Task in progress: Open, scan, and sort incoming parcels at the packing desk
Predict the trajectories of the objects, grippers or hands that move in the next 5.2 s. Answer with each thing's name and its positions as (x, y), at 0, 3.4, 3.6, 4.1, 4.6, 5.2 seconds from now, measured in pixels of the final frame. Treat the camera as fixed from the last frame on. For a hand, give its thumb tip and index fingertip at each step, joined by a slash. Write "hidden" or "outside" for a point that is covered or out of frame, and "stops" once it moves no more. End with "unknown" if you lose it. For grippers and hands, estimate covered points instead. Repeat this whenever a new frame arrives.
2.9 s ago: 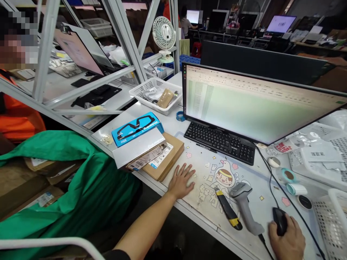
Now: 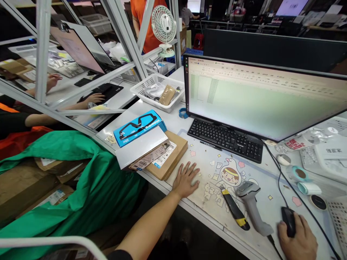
right hand: (281, 220)/(297, 213) (281, 222)/(292, 209) (282, 221)/(291, 209) (282, 220)/(290, 210) (283, 221)/(291, 211) (283, 220)/(291, 212)

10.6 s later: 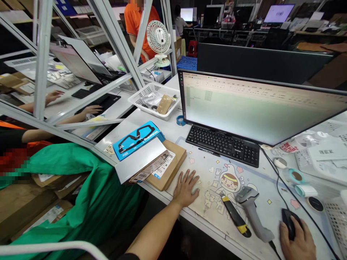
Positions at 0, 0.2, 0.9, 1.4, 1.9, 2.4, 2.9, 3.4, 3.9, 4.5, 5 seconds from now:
left hand: (198, 189)/(199, 177) (198, 189)/(199, 177) (197, 189)/(199, 177) (197, 189)/(199, 177) (226, 176)/(228, 168) (254, 167)/(254, 155) (234, 181)/(233, 167) (197, 194)/(198, 181) (198, 194)/(198, 181) (197, 193)/(198, 181) (247, 168)/(248, 157)
right hand: (281, 224)/(293, 215) (281, 224)/(293, 215) (280, 225)/(291, 214) (280, 223)/(292, 215) (282, 222)/(292, 215) (283, 223)/(293, 215) (280, 228)/(284, 215) (281, 225)/(291, 214) stops

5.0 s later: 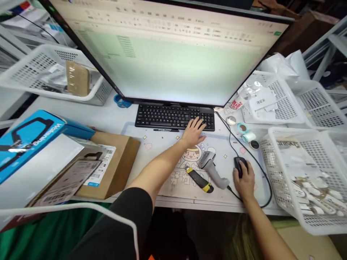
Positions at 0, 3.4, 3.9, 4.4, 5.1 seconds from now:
left hand: (205, 136)/(205, 125) (155, 182)/(157, 171) stops

